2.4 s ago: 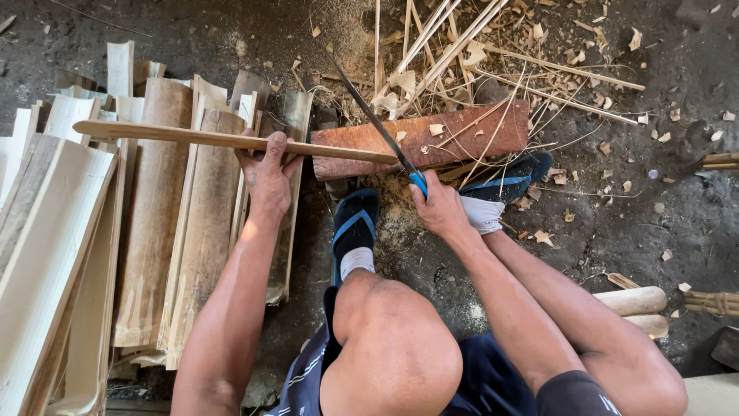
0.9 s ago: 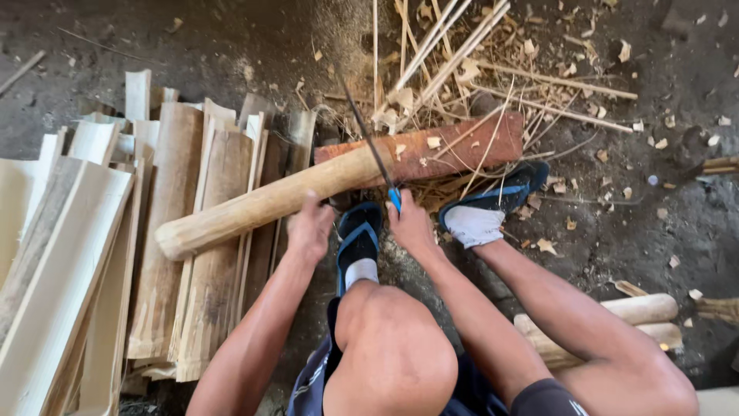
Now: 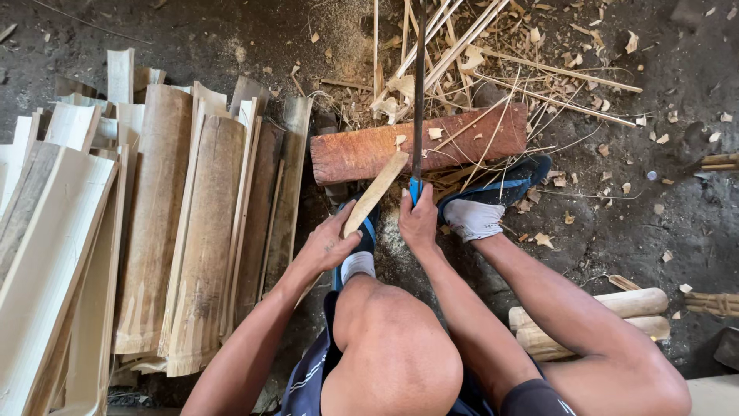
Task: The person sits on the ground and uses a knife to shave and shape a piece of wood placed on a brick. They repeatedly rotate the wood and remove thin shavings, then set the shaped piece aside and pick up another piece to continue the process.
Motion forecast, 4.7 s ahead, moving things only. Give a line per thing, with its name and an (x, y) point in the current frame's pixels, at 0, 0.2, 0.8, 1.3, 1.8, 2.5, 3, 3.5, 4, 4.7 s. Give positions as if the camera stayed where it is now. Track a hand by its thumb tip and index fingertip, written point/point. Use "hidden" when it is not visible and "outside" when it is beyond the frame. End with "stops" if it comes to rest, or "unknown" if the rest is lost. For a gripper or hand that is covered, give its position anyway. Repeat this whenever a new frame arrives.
machete with blue handle: (418, 110) (413, 106) (405, 107) (396, 121) (384, 129) (389, 135) (392, 133) (380, 129) (386, 138) (394, 161)
flat bamboo slat with rounded ends: (352, 225) (353, 224) (353, 229) (351, 228) (348, 233) (331, 231) (344, 224) (347, 223) (341, 220) (484, 94)
left hand: (357, 236)/(349, 198) (357, 236)/(349, 199) (359, 238)/(353, 200) (360, 233)/(354, 195) (356, 241)/(351, 204) (353, 236)/(344, 191) (350, 226)/(349, 203) (351, 229)/(350, 207) (355, 237)/(327, 193) (485, 92)/(444, 35)
right hand: (406, 190)/(416, 191) (402, 187)/(412, 186) (397, 183)/(408, 177) (403, 178)/(420, 157) (404, 173)/(413, 163) (404, 202)/(410, 211) (401, 200)/(411, 195) (394, 188)/(403, 180) (401, 194)/(407, 194) (451, 274)/(518, 222)

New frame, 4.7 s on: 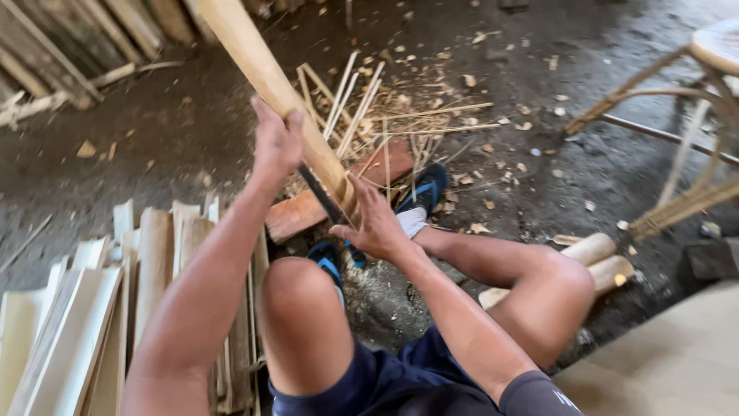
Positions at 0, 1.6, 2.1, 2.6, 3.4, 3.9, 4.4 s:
machete with blue handle: (323, 199) (302, 172) (302, 172) (303, 188) (319, 163) (263, 134) (267, 123)
curved split bamboo piece: (194, 240) (194, 240) (194, 240) (165, 308) (159, 155) (246, 179) (256, 172)
right hand: (337, 229)/(355, 171) (506, 221)/(525, 211) (342, 214)/(352, 199) (314, 228)/(326, 219) (340, 216)/(345, 201) (301, 220)/(296, 185) (314, 212)/(318, 187)

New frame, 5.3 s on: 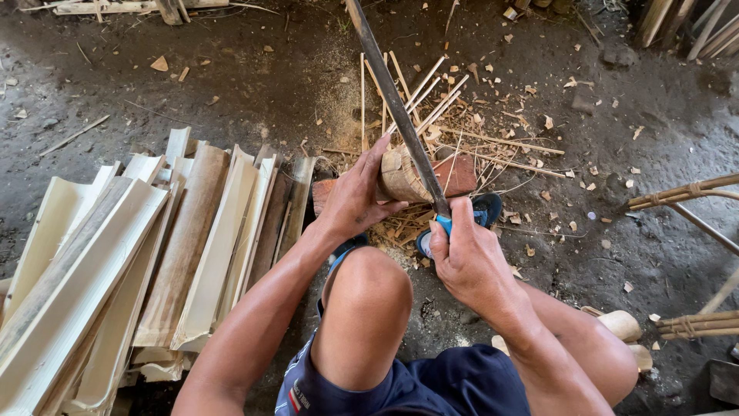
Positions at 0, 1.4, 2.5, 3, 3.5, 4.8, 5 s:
machete with blue handle: (403, 121) (357, 145) (369, 104) (373, 155) (374, 169) (405, 199) (400, 191)
curved split bamboo piece: (403, 174) (390, 162) (338, 53) (339, 89) (326, 45) (323, 126) (352, 136)
left hand: (405, 209)/(385, 133) (328, 89)/(334, 90) (346, 68)/(342, 31) (315, 53)/(309, 18) (329, 52)/(320, 12) (288, 96)/(278, 73) (327, 115)/(331, 98)
right hand: (434, 225)/(449, 210) (425, 206)/(422, 190) (388, 189)/(396, 169) (387, 193)/(387, 192) (380, 192)/(390, 184) (417, 241)/(424, 239) (416, 230)/(422, 241)

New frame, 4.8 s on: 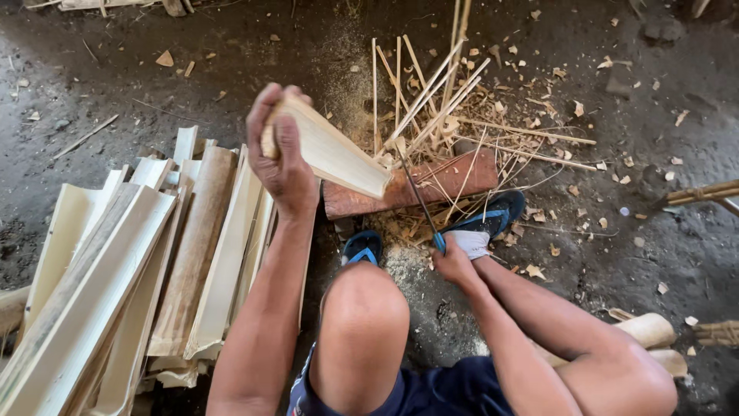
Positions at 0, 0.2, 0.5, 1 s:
machete with blue handle: (420, 199) (415, 195) (402, 148) (423, 212)
curved split bamboo piece: (327, 150) (357, 161) (374, 174) (367, 185)
left hand: (287, 114)/(276, 88) (331, 137)/(336, 115) (364, 161)/(372, 142) (341, 155)/(351, 135)
right hand: (432, 244)/(440, 240) (431, 238)/(438, 249) (435, 245)/(430, 258) (433, 234)/(436, 252)

